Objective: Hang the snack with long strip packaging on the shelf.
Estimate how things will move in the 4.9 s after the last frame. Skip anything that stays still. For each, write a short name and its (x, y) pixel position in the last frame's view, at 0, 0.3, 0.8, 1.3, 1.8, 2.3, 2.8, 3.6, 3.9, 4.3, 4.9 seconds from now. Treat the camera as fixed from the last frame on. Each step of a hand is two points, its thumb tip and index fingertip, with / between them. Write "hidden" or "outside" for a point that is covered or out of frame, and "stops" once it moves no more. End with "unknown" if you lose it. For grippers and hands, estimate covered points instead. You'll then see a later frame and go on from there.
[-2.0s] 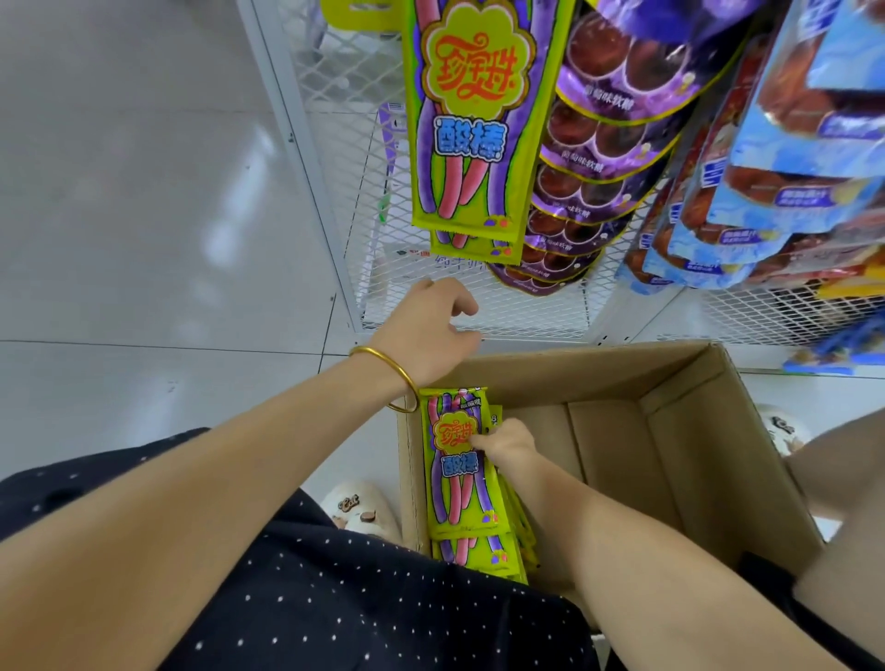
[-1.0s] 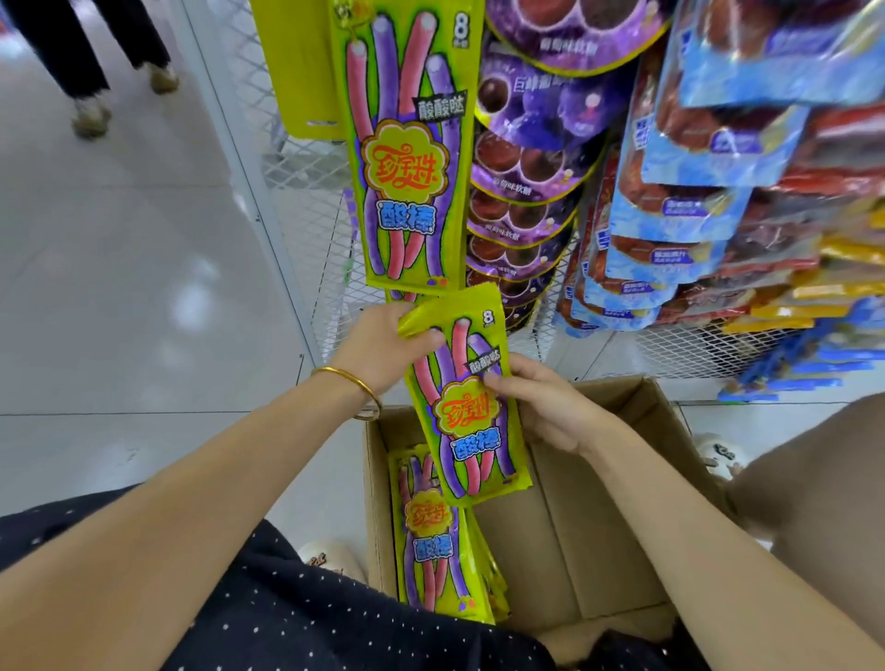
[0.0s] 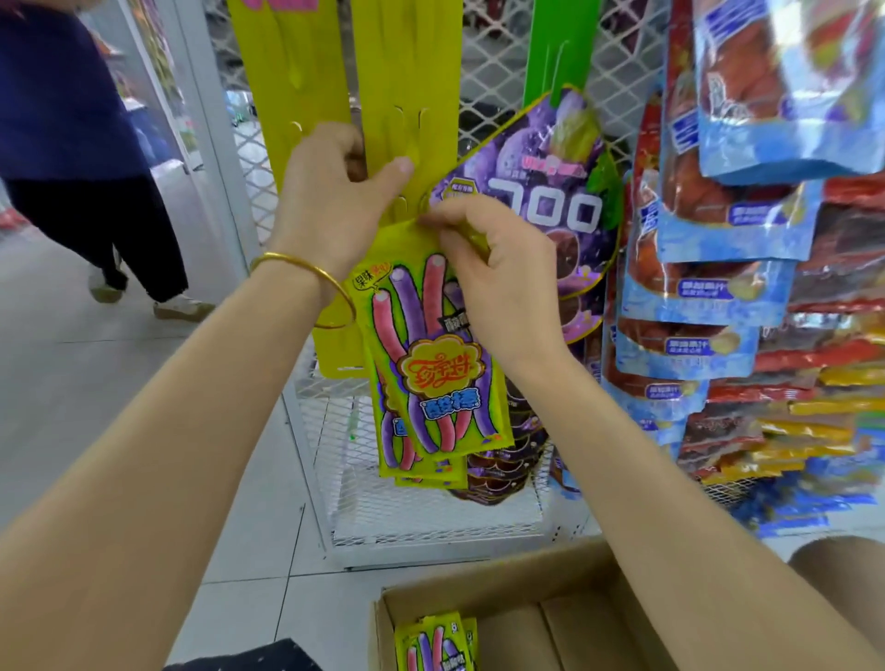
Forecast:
green sour-stick candy packet: (436, 346) (441, 319) (426, 318) (423, 318) (441, 318) (439, 334) (432, 321) (441, 340) (433, 349) (458, 434) (458, 434)
green sour-stick candy packet: (434, 647) (434, 647) (434, 647) (434, 647) (434, 647) (434, 647) (434, 647) (434, 647) (434, 647) (434, 647) outside
left hand: (414, 150)/(385, 167) (425, 147)/(407, 176) (415, 145)/(391, 183) (428, 186)/(435, 199) (415, 188)/(406, 179) (422, 192)/(443, 178) (423, 206)/(433, 186) (402, 219)/(428, 198) (403, 231)/(415, 197) (409, 420)/(396, 359) (417, 637)/(421, 607)
right hand: (451, 229)/(423, 213) (464, 196)/(447, 178) (460, 196)/(445, 177) (458, 194)/(444, 178) (454, 191)/(441, 181) (462, 214)/(454, 201) (464, 196)/(457, 183) (453, 220)/(454, 205) (447, 236)/(459, 215) (472, 374)/(474, 342) outside

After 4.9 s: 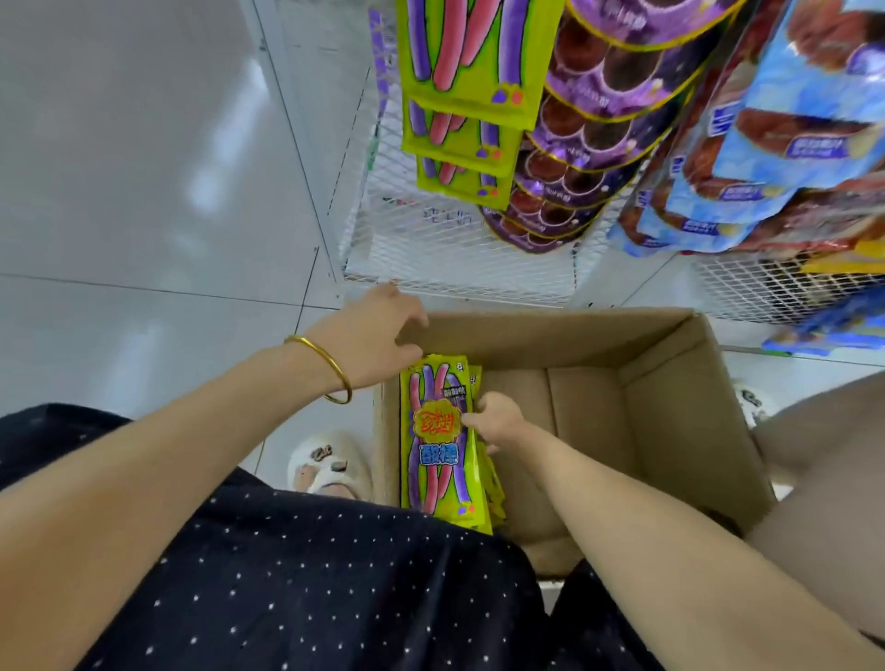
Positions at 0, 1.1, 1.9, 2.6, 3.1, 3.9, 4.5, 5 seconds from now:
green sour-stick candy packet: (440, 440) (566, 253) hidden outside outside outside outside outside
green sour-stick candy packet: hidden (471, 466) (471, 466) (471, 466) (471, 466) (471, 466) (439, 441) (435, 437)
left hand: (421, 347)/(428, 324) (527, 197)/(523, 186) unknown
right hand: (462, 416)/(474, 418) (593, 163)/(693, 79) unknown

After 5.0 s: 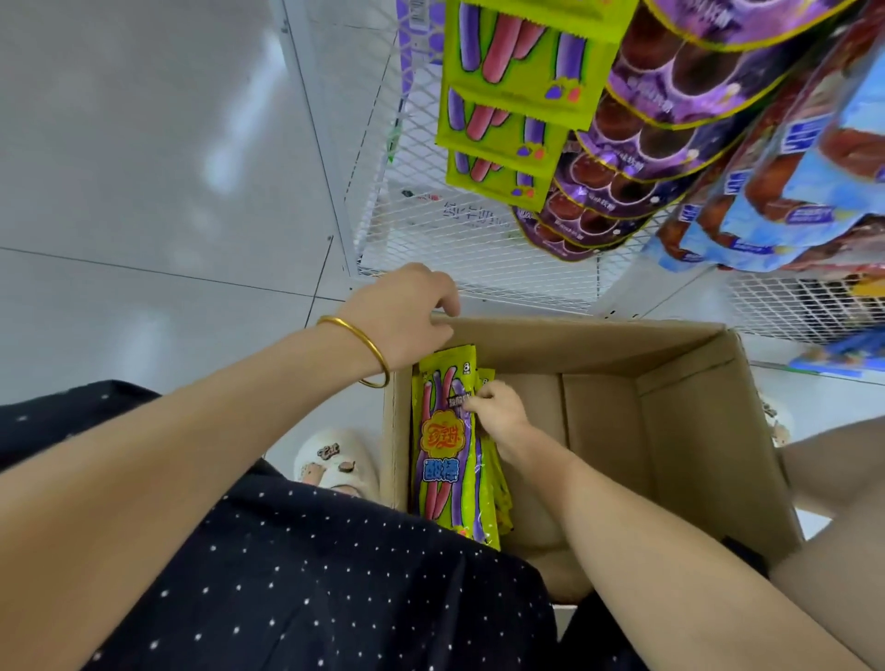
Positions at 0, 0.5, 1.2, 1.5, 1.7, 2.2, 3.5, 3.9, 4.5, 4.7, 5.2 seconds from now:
green sour-stick candy packet: (447, 443) (475, 400) hidden hidden hidden hidden hidden hidden hidden hidden hidden
left hand: (450, 319)/(458, 308) (457, 323)/(451, 274) outside unknown
right hand: (463, 404)/(471, 402) (503, 367)/(507, 372) outside unknown

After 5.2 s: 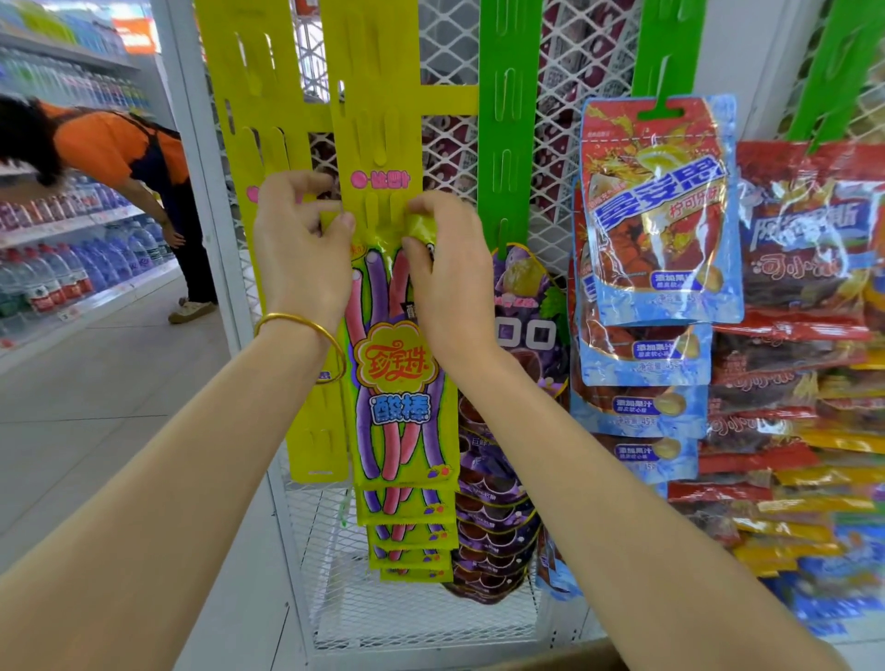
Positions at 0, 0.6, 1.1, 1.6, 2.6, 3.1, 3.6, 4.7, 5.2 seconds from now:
green sour-stick candy packet: (397, 349) (405, 468) stops
green sour-stick candy packet: outside outside outside outside (479, 459) (405, 273) (408, 276) (396, 309) (389, 387)
left hand: (347, 211)/(329, 179) (368, 339)/(338, 285) outside outside (381, 242)/(380, 246) (345, 73)/(319, 89) (339, 85)/(322, 77) (346, 113)/(342, 109) (429, 618)/(434, 579)
right hand: (412, 241)/(413, 205) (425, 314)/(461, 255) outside outside (500, 319)/(461, 312) (421, 146)/(411, 113) (420, 144)/(409, 93) (424, 191)/(412, 141) (463, 574)/(448, 563)

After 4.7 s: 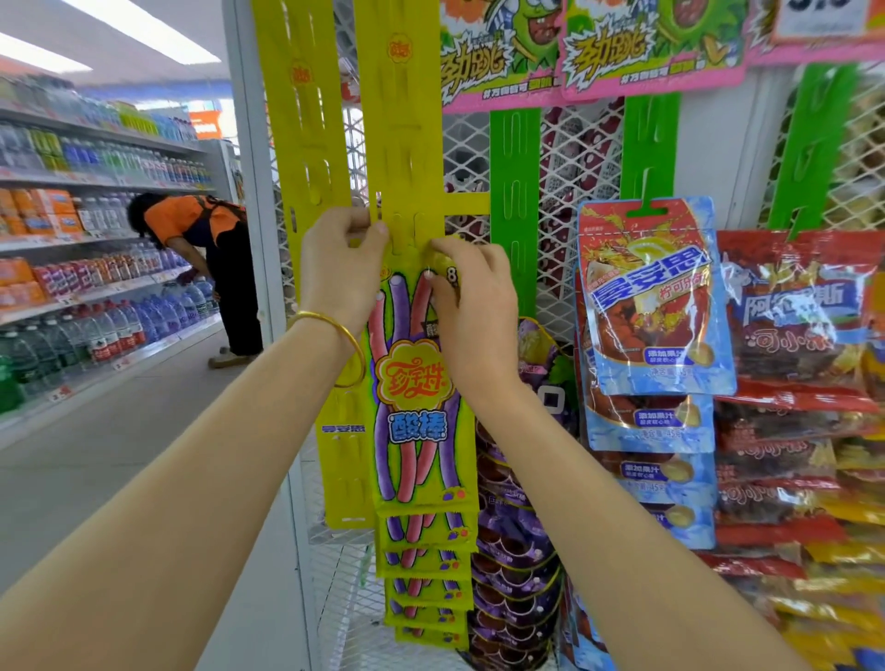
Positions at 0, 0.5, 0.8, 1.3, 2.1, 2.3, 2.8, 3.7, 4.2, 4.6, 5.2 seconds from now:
green sour-stick candy packet: (418, 376) (430, 460) stops
green sour-stick candy packet: hidden outside outside outside outside outside (455, 395) (421, 285) (428, 295) (433, 291) (438, 287)
left hand: (381, 216)/(378, 211) outside/(450, 646) outside outside outside (452, 627)/(427, 663) (375, 177)/(385, 207) (370, 131)/(347, 137) (381, 139)/(354, 112) (380, 113)/(372, 107) (380, 126)/(376, 142)
right hand: (444, 275)/(434, 236) (479, 643)/(464, 630) outside outside outside (472, 662)/(513, 638) (475, 257)/(451, 242) (436, 141)/(421, 118) (442, 153)/(426, 131) (432, 130)/(431, 116) (427, 114)/(422, 111)

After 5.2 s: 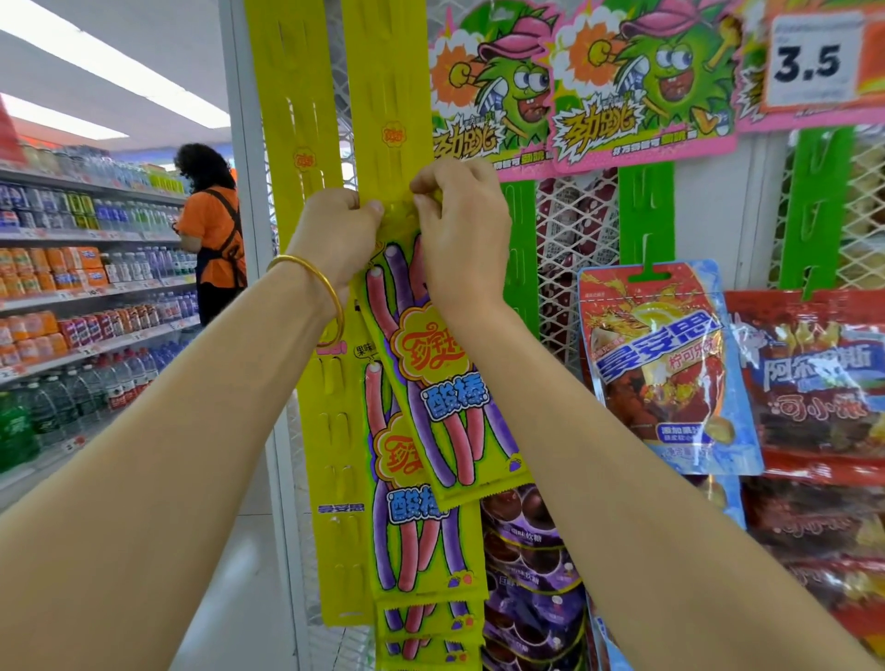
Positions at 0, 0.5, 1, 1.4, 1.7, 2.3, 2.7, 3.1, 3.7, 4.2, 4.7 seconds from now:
green sour-stick candy packet: (440, 353) (406, 370) (430, 359) (438, 352) (441, 352) (440, 355) (431, 391) (414, 393) (441, 391) (406, 359) (408, 361)
left hand: (378, 201)/(373, 218) (378, 203)/(377, 223) (400, 191)/(376, 211) (399, 204)/(367, 207) (403, 203)/(370, 206) (408, 209)/(378, 207) (401, 251)/(401, 208) (388, 259)/(375, 199) (384, 224)/(368, 218) (385, 207)/(370, 205) (386, 204)/(352, 210)
right hand: (422, 191)/(417, 188) (428, 220)/(420, 212) (425, 199)/(417, 193) (420, 190)/(416, 187) (418, 201)/(412, 185) (421, 208)/(421, 194) (429, 241)/(431, 228) (429, 246)/(439, 232) (432, 232)/(431, 222) (432, 208)/(434, 202) (433, 201)/(434, 196)

